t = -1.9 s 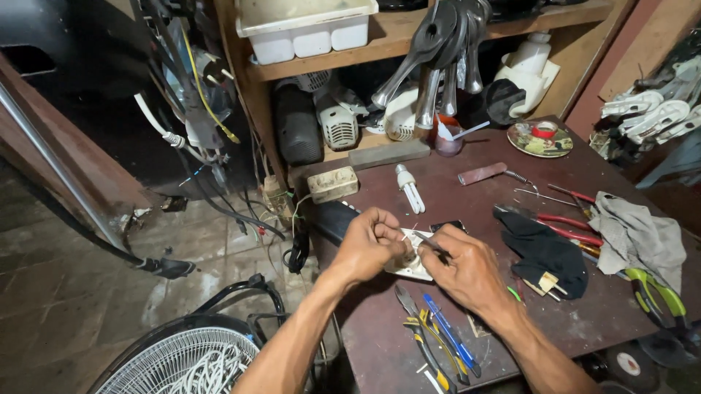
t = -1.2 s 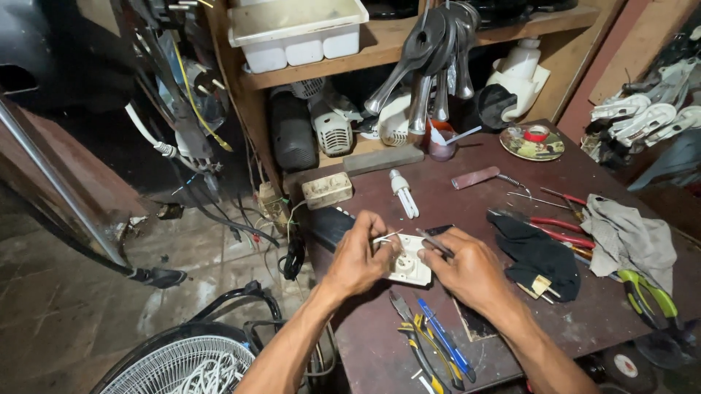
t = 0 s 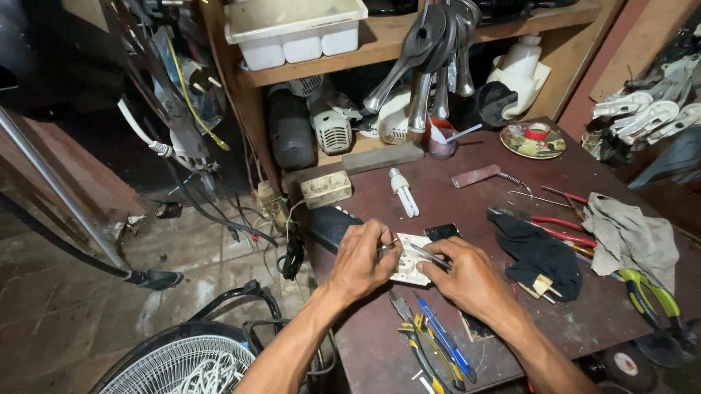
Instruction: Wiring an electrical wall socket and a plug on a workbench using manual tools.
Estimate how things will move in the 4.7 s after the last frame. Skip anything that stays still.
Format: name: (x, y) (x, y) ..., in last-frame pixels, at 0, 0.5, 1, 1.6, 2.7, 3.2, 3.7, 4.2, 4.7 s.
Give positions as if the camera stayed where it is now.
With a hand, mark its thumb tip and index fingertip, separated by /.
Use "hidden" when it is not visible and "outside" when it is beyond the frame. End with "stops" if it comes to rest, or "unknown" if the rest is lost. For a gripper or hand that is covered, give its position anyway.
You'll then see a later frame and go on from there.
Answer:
red-handled screwdriver: (437, 259) (436, 260) (432, 257) (423, 258) (484, 273) (468, 273) (460, 275) (440, 259) (445, 255)
left hand: (396, 255)/(387, 245) (398, 258)/(390, 247) (395, 258)/(390, 248) (395, 255)/(396, 235) (398, 258)/(402, 235) (393, 247)/(403, 239) (399, 246)/(402, 238) stops
right hand: (424, 268)/(424, 253) (423, 267)/(423, 252) (421, 263)/(415, 253) (411, 263)/(405, 261) (461, 244)/(453, 242) (460, 256)/(448, 254) (459, 286)/(449, 270) (463, 275)/(446, 262) (459, 264)/(480, 267)

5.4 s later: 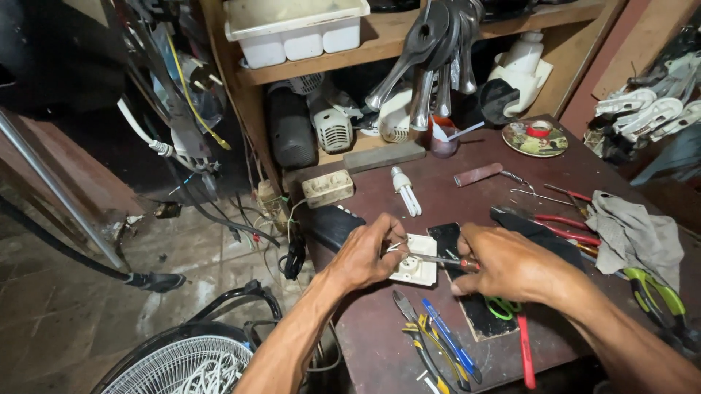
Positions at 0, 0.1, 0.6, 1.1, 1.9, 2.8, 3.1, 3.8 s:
red-handled screwdriver: (458, 263) (457, 261) (448, 259) (455, 266) (455, 267) (454, 263) (439, 256) (436, 257)
right hand: (457, 291)/(471, 266) (460, 275)/(474, 268) (455, 270)/(475, 276) (459, 284)/(469, 275) (455, 280)/(480, 281) (458, 286)/(466, 263) (454, 262)/(473, 267) (448, 268)/(469, 279)

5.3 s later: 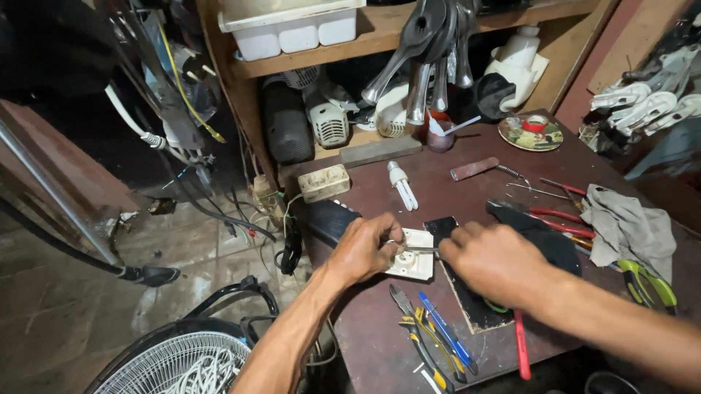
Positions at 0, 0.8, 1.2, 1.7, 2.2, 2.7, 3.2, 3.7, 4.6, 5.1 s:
red-handled screwdriver: (434, 250) (463, 249) (466, 249) (465, 250) (438, 256) stops
left hand: (396, 251)/(400, 238) (396, 249)/(397, 242) (394, 249)/(396, 244) (395, 248)/(398, 240) (395, 249)/(393, 234) (395, 249)/(395, 234) (393, 250)/(391, 234) (386, 243)/(378, 220) (395, 251)/(388, 225) (394, 245)/(388, 226)
right hand: (462, 259)/(458, 256) (442, 255)/(438, 249) (437, 260)/(448, 261) (437, 247)/(442, 255) (417, 281)/(430, 228) (415, 280)/(425, 230) stops

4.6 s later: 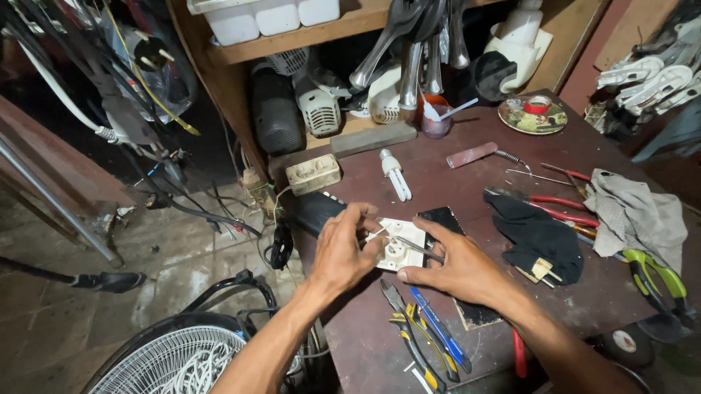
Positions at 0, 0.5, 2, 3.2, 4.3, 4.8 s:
white square wall socket: (399, 245) (400, 245) (404, 259) (401, 270) (392, 253) (388, 243)
red-handled screwdriver: (429, 253) (429, 255) (436, 234) (437, 233) (437, 270) (467, 265)
short white wire: (376, 233) (377, 231) (360, 245) (359, 254) (360, 239) (366, 236)
left hand: (384, 245)/(377, 219) (382, 240)/(376, 220) (376, 245)/(365, 228) (375, 247)/(360, 231) (369, 238)/(361, 223) (377, 246)/(364, 219)
right hand: (399, 276)/(413, 224) (401, 276)/(413, 223) (414, 307)/(439, 232) (418, 309)/(426, 237) (407, 290)/(423, 230) (452, 240)/(439, 218)

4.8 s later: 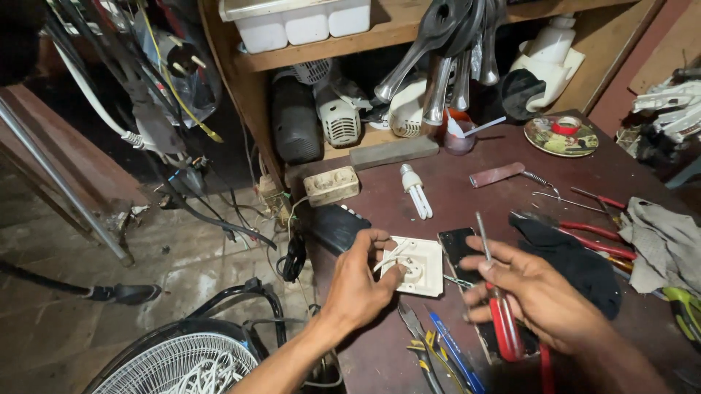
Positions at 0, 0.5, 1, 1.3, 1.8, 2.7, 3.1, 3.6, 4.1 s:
red-handled screwdriver: (496, 295) (452, 272) (446, 266) (443, 267) (440, 269) (442, 270) (436, 278) (428, 281) (429, 273)
left hand: (401, 269)/(387, 239) (394, 264)/(392, 246) (413, 264)/(409, 243) (419, 269)/(410, 244) (413, 272)/(411, 237) (417, 270)/(407, 245) (403, 269)/(403, 241) (403, 281)/(405, 255) (392, 271)/(393, 275)
right hand: (482, 268)/(466, 242) (464, 285)/(457, 285) (440, 267)/(432, 254) (428, 267)/(424, 254) (431, 271)/(423, 258) (426, 275)/(419, 260) (437, 278)/(428, 269) (431, 283)/(434, 275) (410, 313)/(417, 229)

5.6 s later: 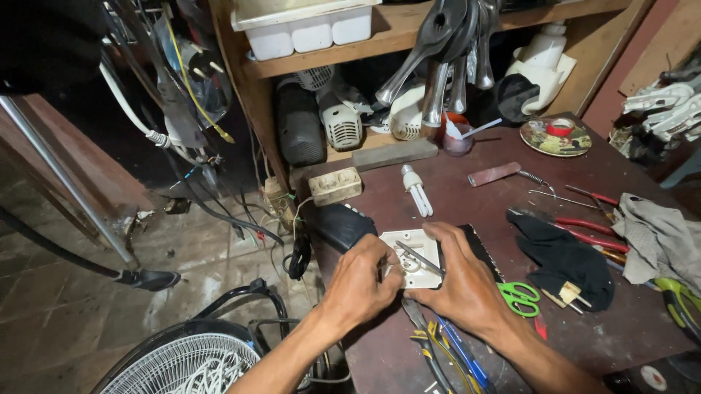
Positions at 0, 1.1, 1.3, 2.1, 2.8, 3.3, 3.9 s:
red-handled screwdriver: (427, 264) (425, 267) (425, 265) (451, 260) (443, 261) stops
short white wire: (389, 268) (394, 255) (394, 254) hidden hidden hidden hidden
left hand: (391, 271)/(393, 271) (390, 268)/(390, 261) (394, 268)/(387, 276) (405, 248)/(401, 254) (412, 248)/(402, 259) (401, 248)/(401, 258) (415, 246)/(404, 255)
right hand: (410, 293)/(425, 227) (403, 298)/(426, 225) (402, 296)/(430, 222) (462, 266)/(451, 260) (459, 271)/(447, 261) (472, 280)/(456, 273) (462, 272)/(461, 263)

